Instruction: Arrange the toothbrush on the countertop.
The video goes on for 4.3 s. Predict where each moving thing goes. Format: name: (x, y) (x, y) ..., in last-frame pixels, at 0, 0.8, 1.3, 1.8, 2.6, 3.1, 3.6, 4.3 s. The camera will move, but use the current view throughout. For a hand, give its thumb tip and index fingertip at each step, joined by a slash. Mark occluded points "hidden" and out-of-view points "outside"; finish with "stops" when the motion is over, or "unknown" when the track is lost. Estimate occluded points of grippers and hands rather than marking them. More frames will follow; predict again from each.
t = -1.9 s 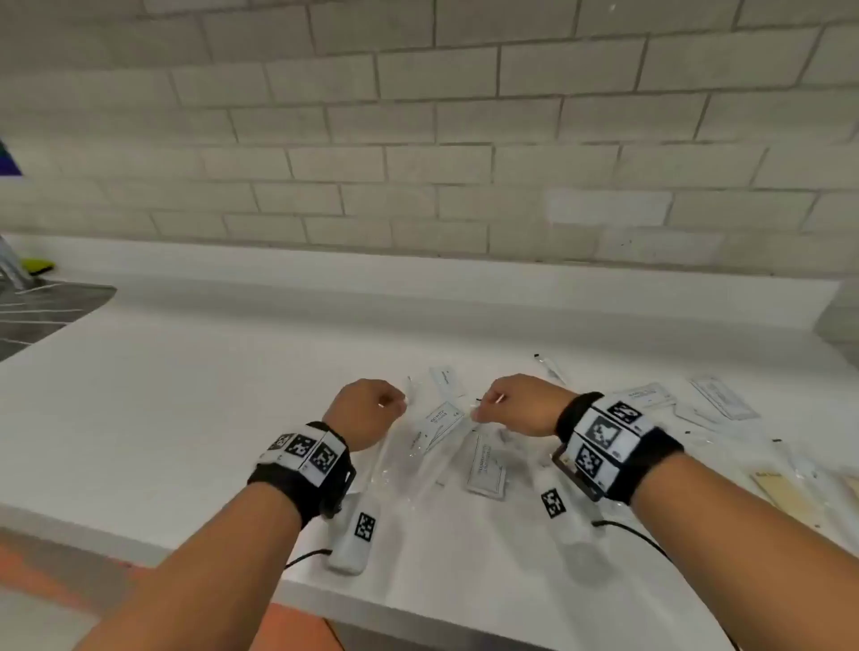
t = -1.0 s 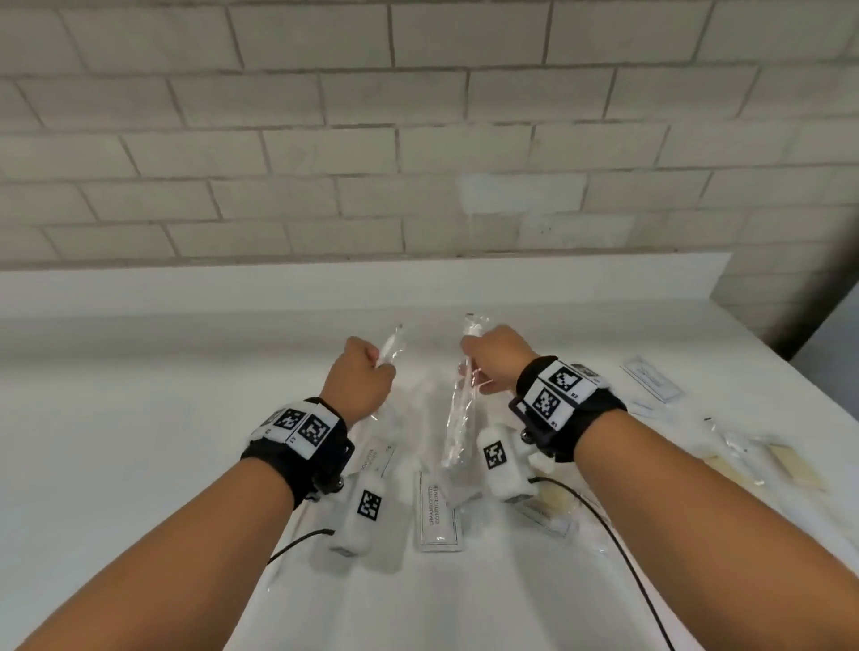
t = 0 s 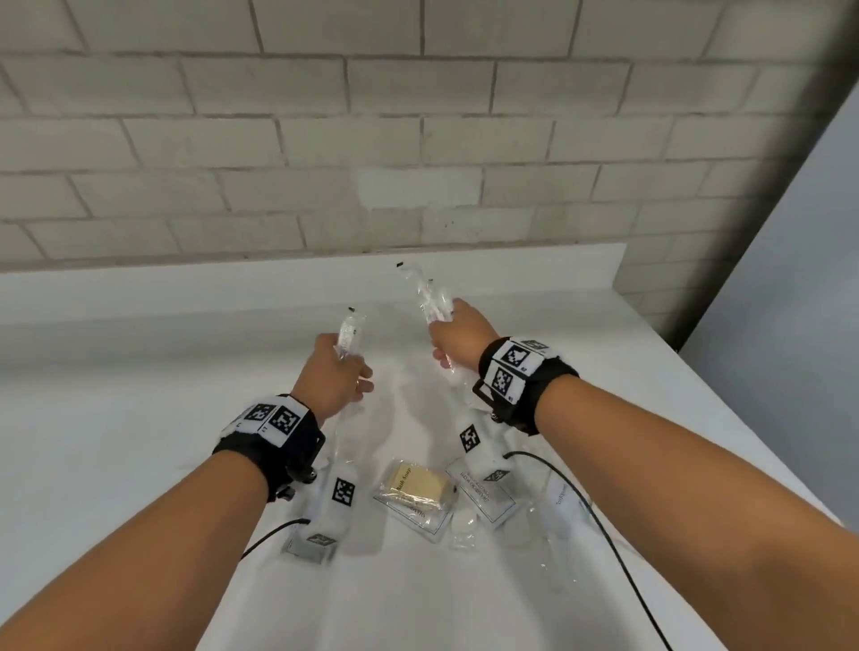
toothbrush in clear wrapper: (342, 369) (437, 374) (494, 377) (300, 280) (146, 319) (155, 333) (142, 369) (115, 382)
toothbrush in clear wrapper: hidden (530, 518) (518, 486) (359, 348) (125, 346) (123, 322) (93, 348) (93, 348)
toothbrush in clear wrapper: (429, 309) (608, 412) (545, 396) (384, 298) (191, 311) (200, 323) (208, 312) (208, 312)
toothbrush in clear wrapper: (444, 329) (631, 421) (568, 402) (401, 302) (207, 310) (225, 328) (251, 351) (227, 316)
left hand: (357, 354)/(351, 340) (531, 438)/(507, 423) (520, 404)/(496, 398) (344, 276)/(317, 274) (177, 328)/(165, 336) (157, 330)/(157, 337) (140, 336)/(127, 342) (120, 349)/(136, 342)
right hand: (434, 329)/(432, 321) (614, 453)/(640, 443) (560, 435)/(583, 430) (379, 324)/(395, 320) (185, 335)/(205, 340) (231, 324)/(228, 320) (233, 334)/(264, 336) (150, 338)/(155, 330)

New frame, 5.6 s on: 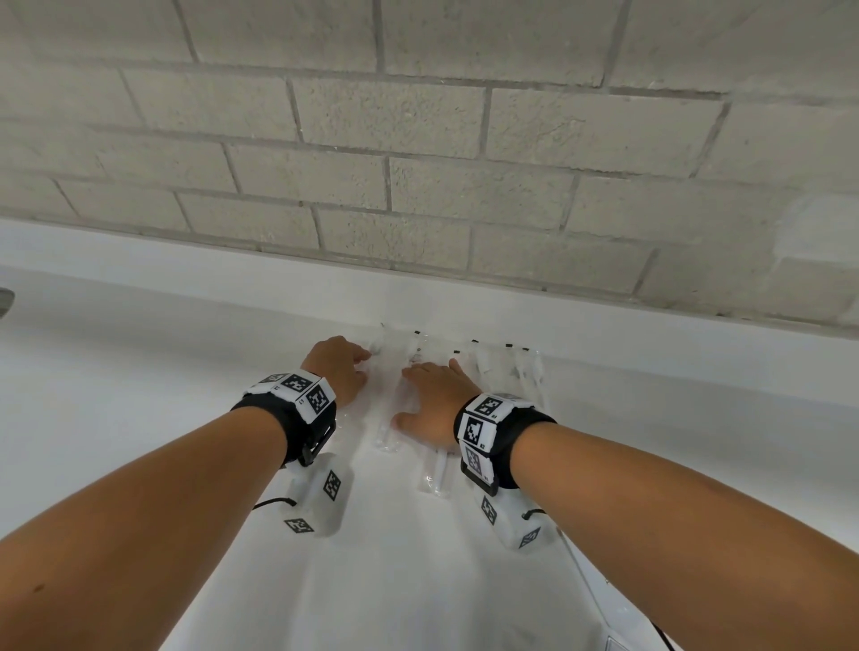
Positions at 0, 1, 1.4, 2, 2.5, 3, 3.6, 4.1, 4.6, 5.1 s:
toothbrush in clear wrapper: (357, 396) (353, 396) (358, 378) stops
toothbrush in clear wrapper: (399, 392) (396, 387) (398, 374) stops
toothbrush in clear wrapper: (438, 450) (438, 450) (447, 432) (437, 383) (433, 375) stops
toothbrush in clear wrapper: hidden hidden (479, 366) (464, 397) (465, 390) (467, 388) (467, 369) stops
toothbrush in clear wrapper: (510, 376) (510, 376) (510, 376) (510, 376) (510, 376) (510, 376) (534, 401) (524, 401) (510, 397) (510, 397)
toothbrush in clear wrapper: (533, 380) (533, 380) (533, 380) (533, 380) (533, 380) (533, 380) (544, 418) stops
left hand: (365, 368)/(365, 349) (368, 360)/(366, 343) (449, 419)/(451, 399) (443, 398)/(440, 374) (437, 398)/(438, 376) (439, 393)/(441, 373) (539, 418)/(529, 387) (524, 419)/(526, 390) (513, 416)/(520, 392) (515, 415)/(522, 390)
right hand: (392, 414)/(404, 374) (394, 403)/(401, 358) (495, 414)/(480, 380) (466, 414)/(470, 385) (463, 404)/(476, 388) (461, 411)/(471, 383) (560, 443)/(548, 394) stops

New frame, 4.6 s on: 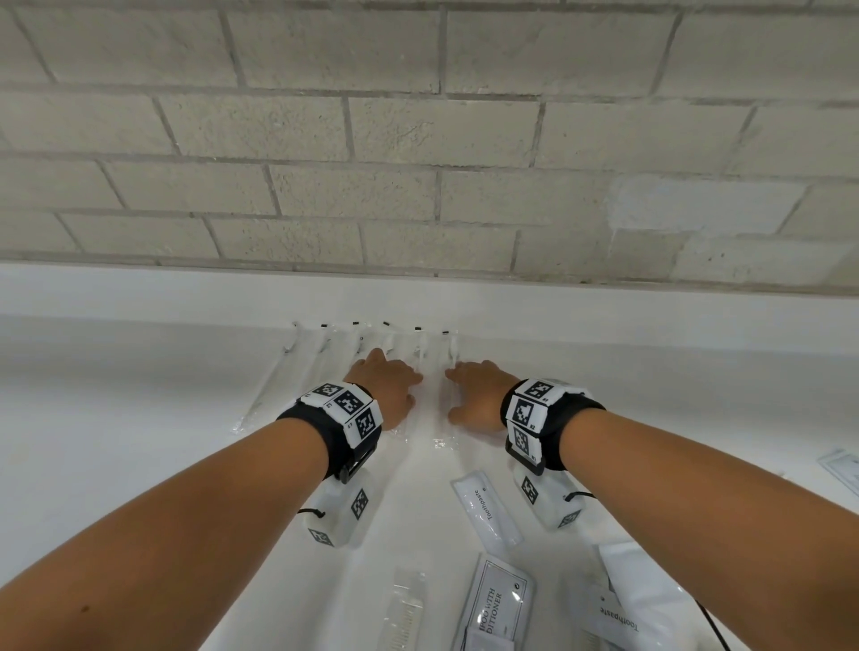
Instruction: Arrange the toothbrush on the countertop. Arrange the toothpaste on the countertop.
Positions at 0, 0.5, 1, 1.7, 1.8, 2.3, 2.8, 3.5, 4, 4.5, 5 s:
white toothpaste sachets: hidden hidden hidden outside outside outside (488, 621) (648, 512) (613, 552) (605, 549) (683, 488)
white toothpaste sachets: (486, 511) (486, 511) (486, 511) (486, 511) (488, 525) (525, 538) outside outside (692, 566) (700, 556) (771, 543)
left hand: (413, 392)/(422, 371) (415, 390)/(424, 369) (414, 390)/(423, 368) (430, 416)/(431, 409) (462, 472)/(438, 475) (506, 611)/(460, 618) outside/(485, 611) (645, 532)/(651, 496) (604, 536)/(617, 542) (627, 589)/(614, 574) (749, 477)/(688, 479)
right hand: (449, 413)/(447, 367) (448, 411)/(448, 368) (449, 413)/(445, 368) (465, 451)/(478, 438) (463, 500)/(501, 489) (517, 521)/(523, 502) outside outside (706, 605)/(671, 575) (717, 570)/(722, 562) (766, 536)/(771, 543)

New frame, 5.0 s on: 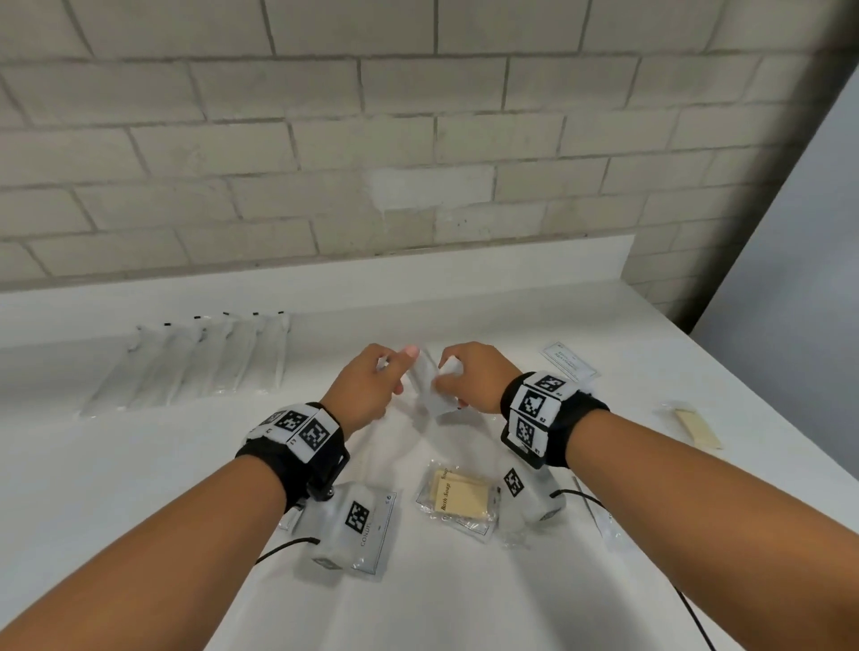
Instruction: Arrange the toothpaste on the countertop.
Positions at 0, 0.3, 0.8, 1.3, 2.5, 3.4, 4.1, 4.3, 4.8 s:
white toothpaste sachets: (389, 364) (421, 372) (434, 371) (500, 361) (584, 448) (528, 378) (377, 338) (348, 362) (335, 377)
white toothpaste sachets: (436, 383) (457, 411) (561, 368) (557, 379) (669, 473) (602, 398) (453, 331) (449, 358) (426, 369)
white toothpaste sachet: (605, 510) (605, 510) (605, 510) (605, 510) (605, 510) (585, 418) (428, 355) (405, 370) (389, 386)
left hand: (415, 344)/(402, 361) (435, 384)/(426, 395) (441, 384)/(435, 386) (511, 357)/(515, 360) (615, 470)/(590, 446) (568, 402)/(559, 390) (426, 326)/(414, 333) (393, 341)/(385, 349) (374, 357)/(367, 361)
right hand: (439, 381)/(445, 386) (463, 426)/(469, 423) (561, 379)/(552, 381) (559, 400)/(563, 386) (675, 539)/(680, 501) (594, 423)/(598, 409) (414, 357)/(431, 363) (425, 336)/(427, 344) (406, 349)/(398, 353)

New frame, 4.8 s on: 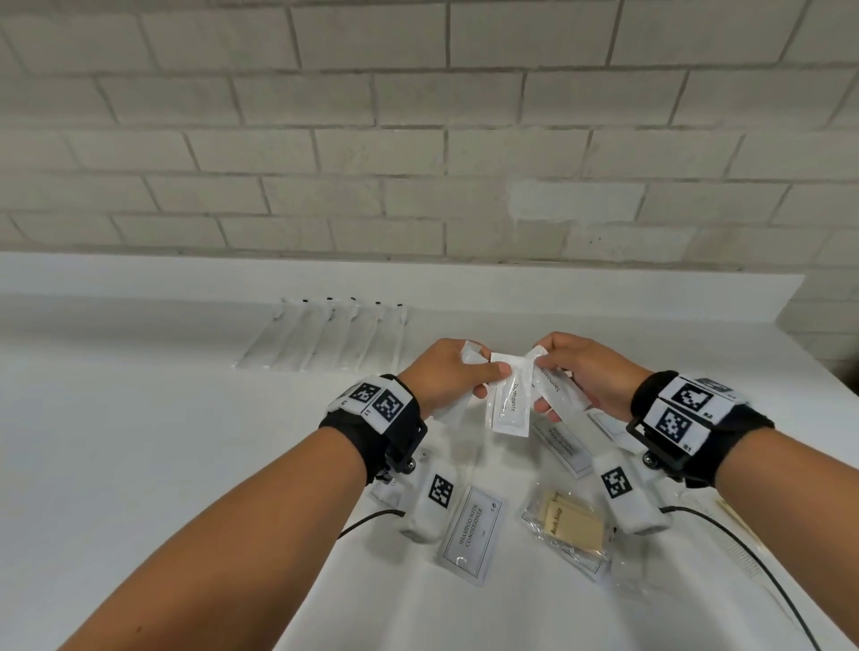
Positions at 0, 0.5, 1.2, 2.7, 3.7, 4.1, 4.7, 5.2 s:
white toothpaste sachets: (464, 376) (460, 372) (456, 375) (460, 388) (461, 398) (449, 396) (451, 389) (460, 383)
white toothpaste sachets: (553, 385) (549, 364) (534, 358) (525, 376) (530, 375) (526, 372) (518, 381) (498, 352)
white toothpaste sachet: (510, 395) (503, 390) (500, 383) (495, 398) (502, 379) (491, 379) (498, 371) (499, 357)
left hand: (507, 364)/(498, 366) (496, 362)/(490, 363) (489, 359)/(482, 361) (499, 360)/(509, 361) (497, 376)/(504, 377) (486, 377)/(494, 373) (491, 367)/(499, 365) (502, 359)/(506, 355)
right hand: (537, 362)/(530, 365) (548, 357)/(533, 354) (534, 364)/(531, 359) (516, 374)/(507, 361) (537, 366)/(529, 368) (535, 376)/(510, 362) (523, 395)/(517, 365) (497, 351)/(521, 335)

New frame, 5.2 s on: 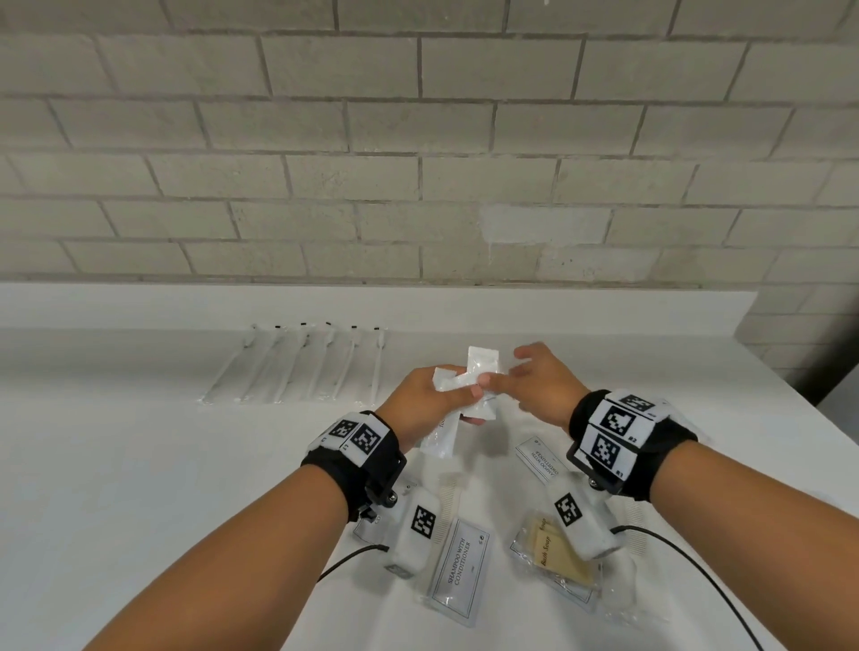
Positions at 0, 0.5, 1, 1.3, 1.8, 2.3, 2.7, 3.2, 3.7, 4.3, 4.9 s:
white toothpaste sachets: (443, 413) (433, 413) (431, 418) (431, 421) (425, 387) (416, 353) (423, 350) (423, 348) (420, 345) (420, 342) (415, 333)
white toothpaste sachets: (481, 380) (480, 374) (482, 388) (489, 395) (478, 392) (456, 354) (460, 343) (438, 337) (428, 343) (424, 342) (419, 333)
white toothpaste sachet: (481, 383) (480, 374) (482, 388) (489, 395) (478, 392) (456, 354) (460, 343) hidden hidden hidden hidden
left hand: (485, 388)/(488, 382) (467, 374)/(478, 372) (443, 395)/(429, 387) (459, 411)/(447, 402) (427, 384)/(432, 372) (430, 352)/(423, 349) (426, 346)/(413, 332) (429, 348)/(403, 331) (422, 349)/(416, 342) (408, 344)/(410, 345) (401, 336)/(403, 338)
right hand: (479, 379)/(502, 360) (471, 374)/(476, 370) (479, 388)/(483, 384) (488, 397)/(486, 387) (480, 395)/(475, 387) (450, 349)/(460, 340) (458, 349)/(469, 332) (430, 366)/(442, 353) (428, 365)/(431, 352) (421, 360)/(432, 346) (414, 359)/(420, 347)

